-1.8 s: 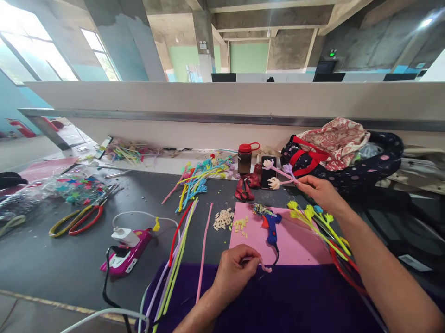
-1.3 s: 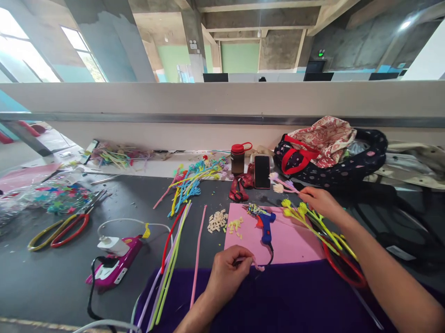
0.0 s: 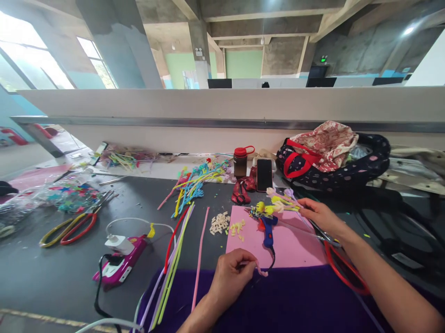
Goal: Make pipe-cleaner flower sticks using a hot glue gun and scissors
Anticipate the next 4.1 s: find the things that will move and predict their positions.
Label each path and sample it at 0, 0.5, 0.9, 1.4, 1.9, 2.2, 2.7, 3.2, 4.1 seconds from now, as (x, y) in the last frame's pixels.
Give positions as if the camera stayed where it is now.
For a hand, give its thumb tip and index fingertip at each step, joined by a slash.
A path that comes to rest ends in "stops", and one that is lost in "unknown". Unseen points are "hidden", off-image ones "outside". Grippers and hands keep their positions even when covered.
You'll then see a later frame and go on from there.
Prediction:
pink pipe cleaner: (259, 270) (257, 268) (252, 261) (251, 263) (252, 262) (250, 261) (243, 251) (241, 247) (242, 253)
bunch of pale pink and lilac pipe-cleaner flowers: (284, 200) (260, 189) (260, 195) stops
bunch of yellow pipe-cleaner flowers: (277, 208) (254, 198) (255, 203) stops
left hand: (253, 263)/(259, 267) (250, 263)/(257, 266) (251, 256)/(251, 260) (251, 255)/(251, 261) (251, 257)/(252, 262) (250, 254)/(249, 260) (242, 246)/(242, 251) (242, 245)/(244, 248) (244, 247)/(242, 254)
right hand: (299, 210)/(293, 206) (269, 197)/(267, 197) (271, 200)/(267, 196) (260, 206)/(255, 200) (264, 198)/(261, 197) (265, 194)/(262, 194) (253, 232)/(246, 224) (245, 244)/(241, 244) (248, 253)/(241, 252)

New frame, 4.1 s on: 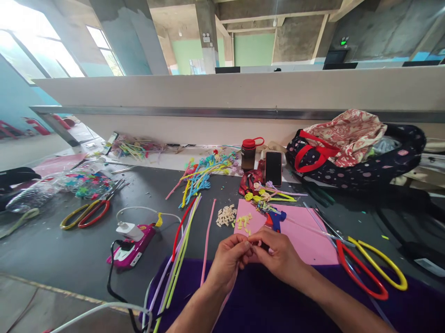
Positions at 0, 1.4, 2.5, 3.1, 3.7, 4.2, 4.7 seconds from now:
right hand: (256, 248)/(248, 247) (255, 242)/(258, 246) (259, 243)/(255, 249) (257, 242)/(253, 249) (258, 244)/(257, 253) (258, 243)/(255, 251) (257, 245)/(252, 248)

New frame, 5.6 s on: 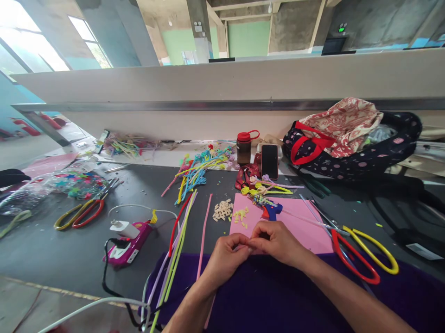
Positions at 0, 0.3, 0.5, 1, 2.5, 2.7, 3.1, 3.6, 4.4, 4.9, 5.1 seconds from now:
pink pipe cleaner: (248, 244) (249, 242) (250, 243) (251, 243) (247, 235) (246, 237) (237, 252) (238, 256) (234, 253) (237, 262) (241, 265)
left hand: (250, 248)/(254, 250) (256, 249)/(253, 246) (254, 245)/(253, 245) (253, 245)/(252, 247) (249, 238)/(247, 234) (248, 236)/(247, 237) (245, 234)/(244, 239) (248, 238)/(246, 243) (244, 233)/(245, 227) (251, 240)/(248, 229) (253, 243)/(250, 243)
right hand: (251, 241)/(255, 246) (250, 238)/(255, 244) (252, 236)/(254, 243) (252, 239)/(255, 245) (250, 232)/(249, 236) (250, 235)/(249, 239) (250, 234)/(244, 232) (248, 240)/(245, 238) (254, 222)/(248, 222) (251, 241)/(246, 239) (253, 240)/(250, 243)

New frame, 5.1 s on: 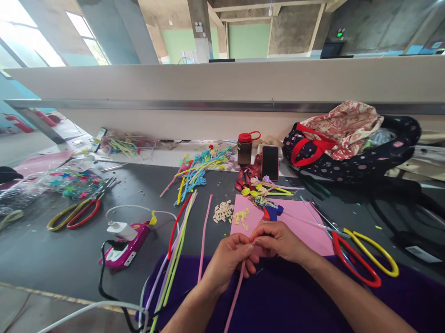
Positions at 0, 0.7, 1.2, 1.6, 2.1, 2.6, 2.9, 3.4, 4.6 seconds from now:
pink pipe cleaner: (243, 268) (243, 262) (254, 250) (257, 247) (253, 272) (249, 277) stops
left hand: (255, 245)/(252, 245) (256, 246)/(251, 251) (258, 248)/(258, 257) (258, 250)/(264, 258) (259, 252)/(255, 256) (261, 255)/(254, 257) (261, 256)/(255, 258) (261, 254)/(254, 257) (259, 250)/(255, 254)
right hand: (255, 242)/(252, 245) (254, 244)/(251, 248) (259, 234)/(255, 236) (265, 227)/(261, 228) (257, 242)/(251, 242) (258, 251)/(252, 249) (259, 250)/(255, 251) (258, 249)/(254, 250) (257, 247)/(255, 250)

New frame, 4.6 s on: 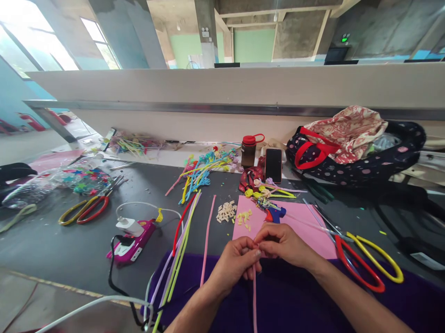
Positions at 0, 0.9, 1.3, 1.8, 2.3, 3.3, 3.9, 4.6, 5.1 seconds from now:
pink pipe cleaner: (254, 276) (259, 272) (262, 274) (261, 279) (251, 282) (238, 280) (239, 284) (252, 281) (254, 258)
left hand: (262, 249)/(258, 254) (249, 236)/(244, 241) (246, 240)/(243, 239) (249, 238)/(243, 241) (256, 248)/(252, 251) (258, 253)/(259, 259) (262, 258)/(263, 264) (258, 242)/(256, 248) (261, 211)/(260, 216)
right hand: (260, 246)/(258, 249) (253, 251)/(257, 257) (251, 258)/(253, 265) (246, 257)/(254, 270) (259, 235)/(252, 230) (261, 248)/(255, 248) (262, 251)/(258, 255) (258, 234)/(252, 228) (269, 194)/(261, 191)

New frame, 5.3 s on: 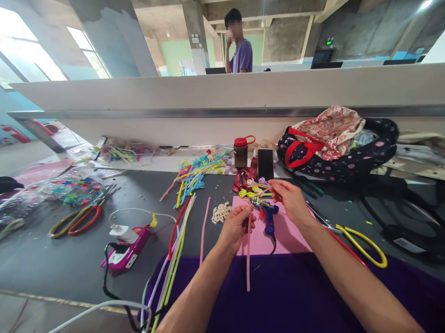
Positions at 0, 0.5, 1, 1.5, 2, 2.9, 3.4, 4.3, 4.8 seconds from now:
pink pipe cleaner: (248, 246) (248, 250) (246, 237) (243, 235) (238, 232) (238, 233) (235, 229) (232, 236) (238, 238)
left hand: (253, 208)/(252, 212) (254, 215)/(253, 218) (260, 206)/(258, 211) (257, 204)/(255, 208) (257, 205)/(255, 207) (255, 205)/(255, 209) (244, 200)/(242, 206) (248, 205)/(243, 209) (255, 209)/(251, 214)
right hand: (273, 185)/(268, 184) (277, 197)/(274, 197) (259, 199)/(255, 202) (258, 200)/(252, 199) (256, 204)/(252, 203) (256, 202)/(252, 202) (255, 201)/(246, 194) (256, 206)/(250, 208) (257, 208)/(250, 207)

